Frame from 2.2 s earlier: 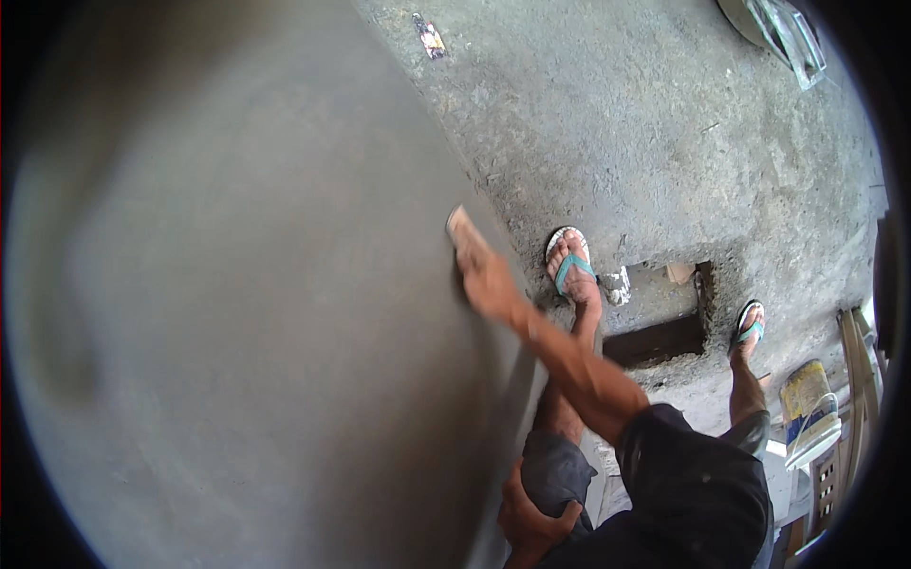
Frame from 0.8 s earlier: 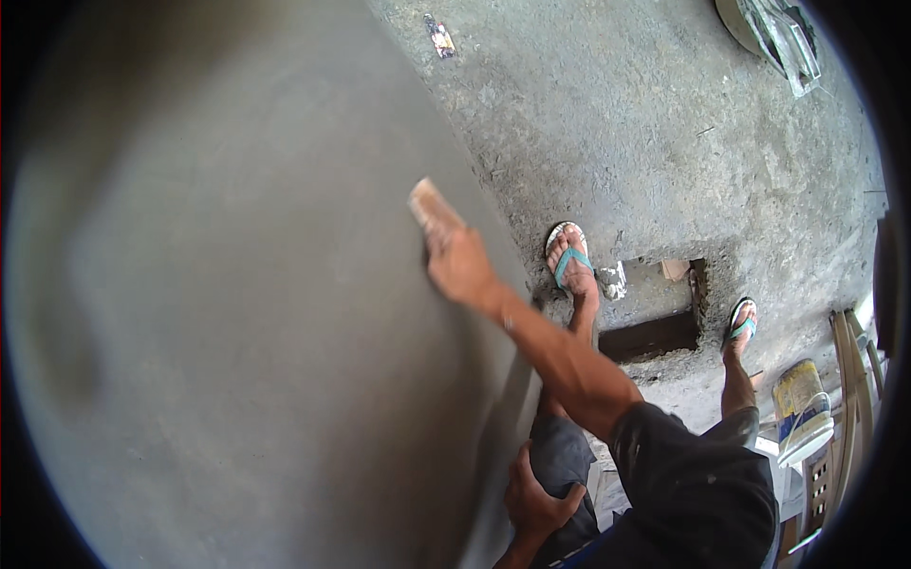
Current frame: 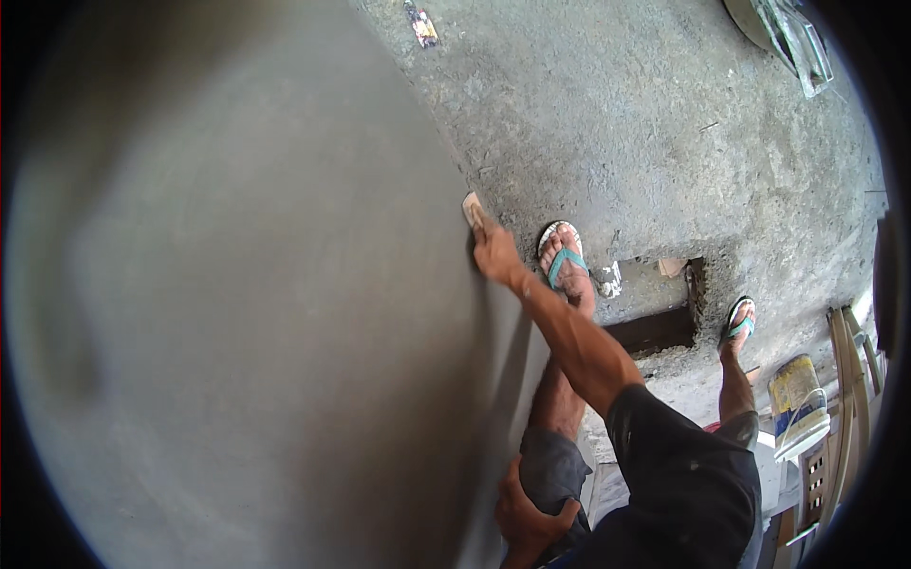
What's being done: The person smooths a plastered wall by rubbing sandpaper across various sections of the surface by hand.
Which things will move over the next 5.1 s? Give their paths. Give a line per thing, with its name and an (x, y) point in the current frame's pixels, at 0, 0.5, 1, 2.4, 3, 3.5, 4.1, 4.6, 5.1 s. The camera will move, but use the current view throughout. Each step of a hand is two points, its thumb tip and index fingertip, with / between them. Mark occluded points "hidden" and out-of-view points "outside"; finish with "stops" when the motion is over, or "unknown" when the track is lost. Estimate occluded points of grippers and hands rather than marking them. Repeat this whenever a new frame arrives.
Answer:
folded tan sandpaper: (474, 211) (483, 238) (429, 153) (838, 447) (633, 563) (655, 556) (648, 567) outside (655, 568)
left hand: (573, 496)/(516, 457) (570, 496)/(511, 456) (583, 493)/(524, 461) (688, 510)/(693, 491) (735, 489)/(739, 473) (689, 555)/(686, 543) outside/(657, 561) outside/(648, 565) outside/(664, 564)
right hand: (478, 234)/(476, 215) (488, 256)/(484, 236) (433, 157)/(430, 142) (836, 453)/(824, 437) outside/(616, 566) (642, 566)/(645, 557) (644, 568)/(652, 562) outside (575, 529)/(562, 513)

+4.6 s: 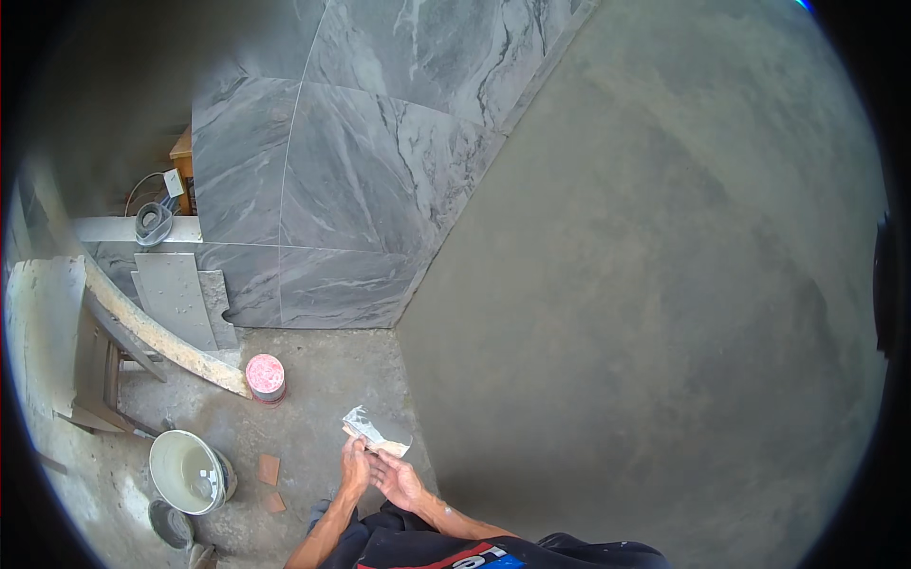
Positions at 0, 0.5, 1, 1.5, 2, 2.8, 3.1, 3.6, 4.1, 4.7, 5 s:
folded tan sandpaper: (374, 434) (350, 406) (411, 392) (470, 413) (466, 409) (448, 395) (422, 374) (431, 377) (435, 365) (459, 395) (444, 386)
left hand: (361, 438)/(373, 438) (329, 415)/(334, 407) (402, 391)/(407, 393) (474, 422)/(467, 412) (478, 407)/(464, 405) (453, 396)/(452, 392) (428, 379)/(430, 378) (440, 385)/(438, 380) (441, 374)/(438, 364) (459, 398)/(456, 387) (450, 391)/(451, 387)
right hand: (383, 451)/(367, 448) (465, 480)/(470, 472) (457, 501)/(473, 486) (449, 524)/(463, 496) (455, 523)/(474, 496) (458, 513)/(476, 497) (456, 517)/(477, 499) (456, 511)/(477, 493) (455, 508)/(477, 491) (467, 515)/(477, 493) (459, 507)/(479, 491)

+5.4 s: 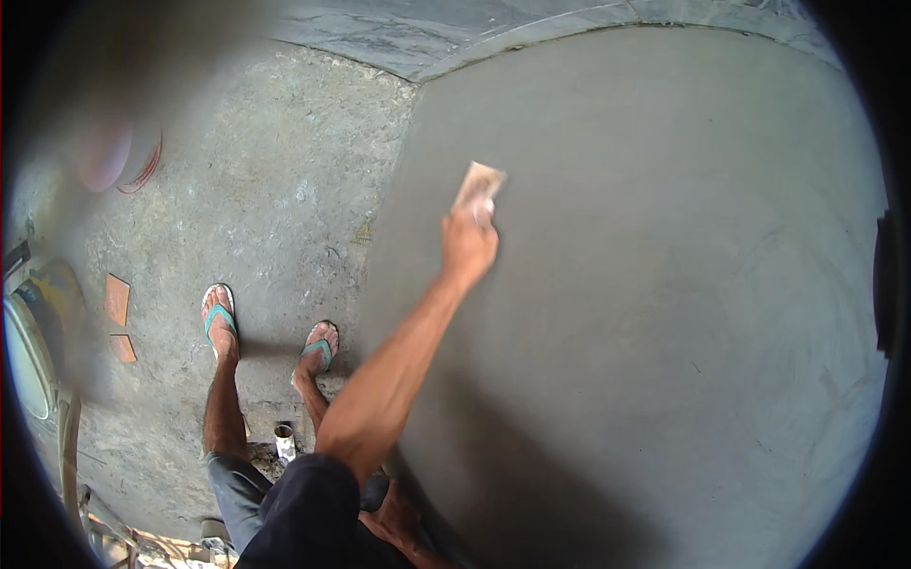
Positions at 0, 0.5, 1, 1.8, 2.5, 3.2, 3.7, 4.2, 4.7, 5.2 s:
folded tan sandpaper: (478, 191) (530, 245) (549, 287) (561, 162) (520, 469) (537, 410) (545, 402) (427, 326) (457, 344) (533, 445)
left hand: (485, 210)/(488, 202) (532, 280)/(543, 238) (549, 319)/(564, 278) (565, 195)/(563, 169) (515, 493)/(530, 462) (536, 435)/(553, 393) (536, 441)/(561, 395) (431, 353)/(435, 348) (458, 380)/(467, 336) (516, 471)/(543, 423)
right hand: (355, 514)/(395, 482) (363, 508)/(404, 479) (361, 504)/(402, 475) (356, 508)/(395, 477) (365, 537)/(396, 502) (367, 524)/(404, 487) (374, 518)/(413, 485) (369, 527)/(401, 495) unknown

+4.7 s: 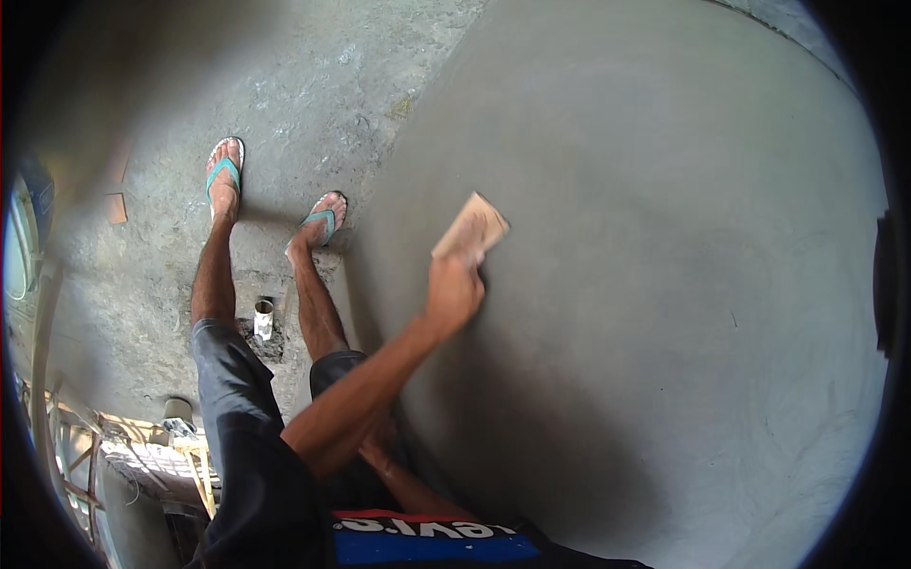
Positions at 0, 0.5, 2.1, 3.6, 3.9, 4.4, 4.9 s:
folded tan sandpaper: (471, 230) (535, 357) (376, 236) (721, 304) (741, 235) (749, 365) (694, 466)
left hand: (464, 270)/(484, 225) (508, 383)/(554, 334) (398, 259)/(393, 244) (619, 409)/(674, 379) (707, 290)/(737, 250) (719, 386)/(755, 350) (681, 461)/(738, 441)

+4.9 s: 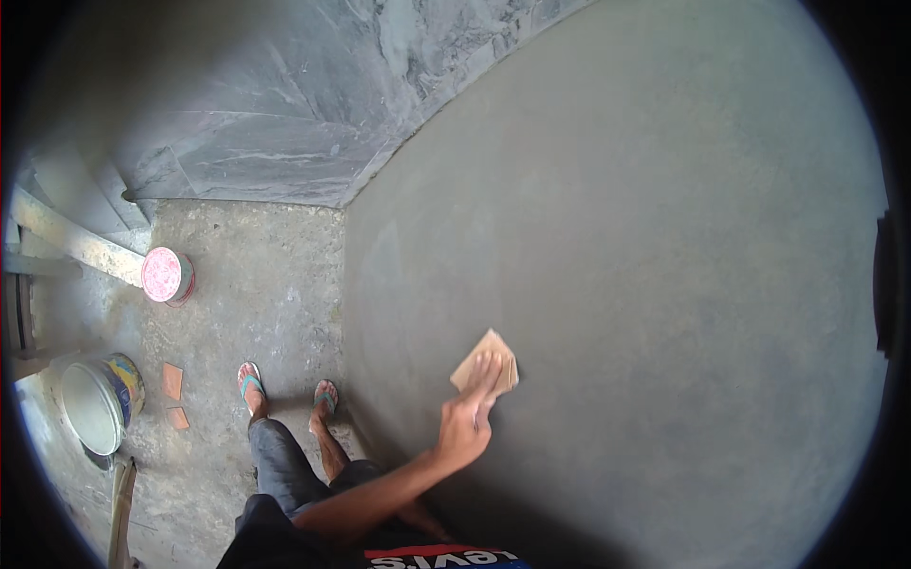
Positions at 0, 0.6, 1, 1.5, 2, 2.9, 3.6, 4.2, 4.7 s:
folded tan sandpaper: (487, 366) (515, 255) (540, 281) (543, 390) (586, 302) (579, 95) (511, 252) (497, 177) (531, 272)
left hand: (480, 370)/(495, 332) (507, 298)/(527, 252) (521, 322)/(553, 275) (530, 395)/(569, 353) (566, 349)/(608, 302) (583, 151)/(606, 102) (501, 283)/(518, 235) (494, 234)/(508, 186) (526, 288)/(554, 243)
right hand: (379, 496)/(383, 484) (386, 492)/(386, 484) (386, 493)/(389, 483) (389, 483)/(388, 475) (384, 480)/(384, 473) (385, 474)/(385, 468) (353, 480)/(382, 461) unknown

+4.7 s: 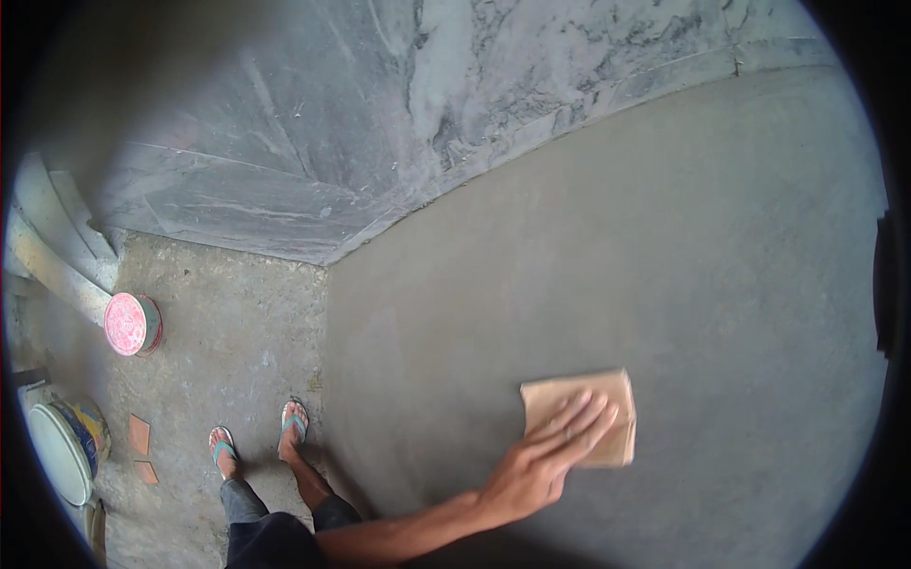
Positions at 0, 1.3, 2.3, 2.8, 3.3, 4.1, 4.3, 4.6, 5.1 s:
folded tan sandpaper: (579, 420) (404, 269) (450, 316) (443, 249) (376, 456) (274, 461) (262, 445) (325, 385) (375, 350)
left hand: (568, 432)/(612, 393) (414, 296)/(415, 272) (450, 327)/(459, 295) (450, 283)/(456, 248) (372, 467)/(380, 455) (265, 475)/(275, 474) (255, 465)/(269, 467) (259, 469)/(259, 466) (226, 440)/(225, 438)

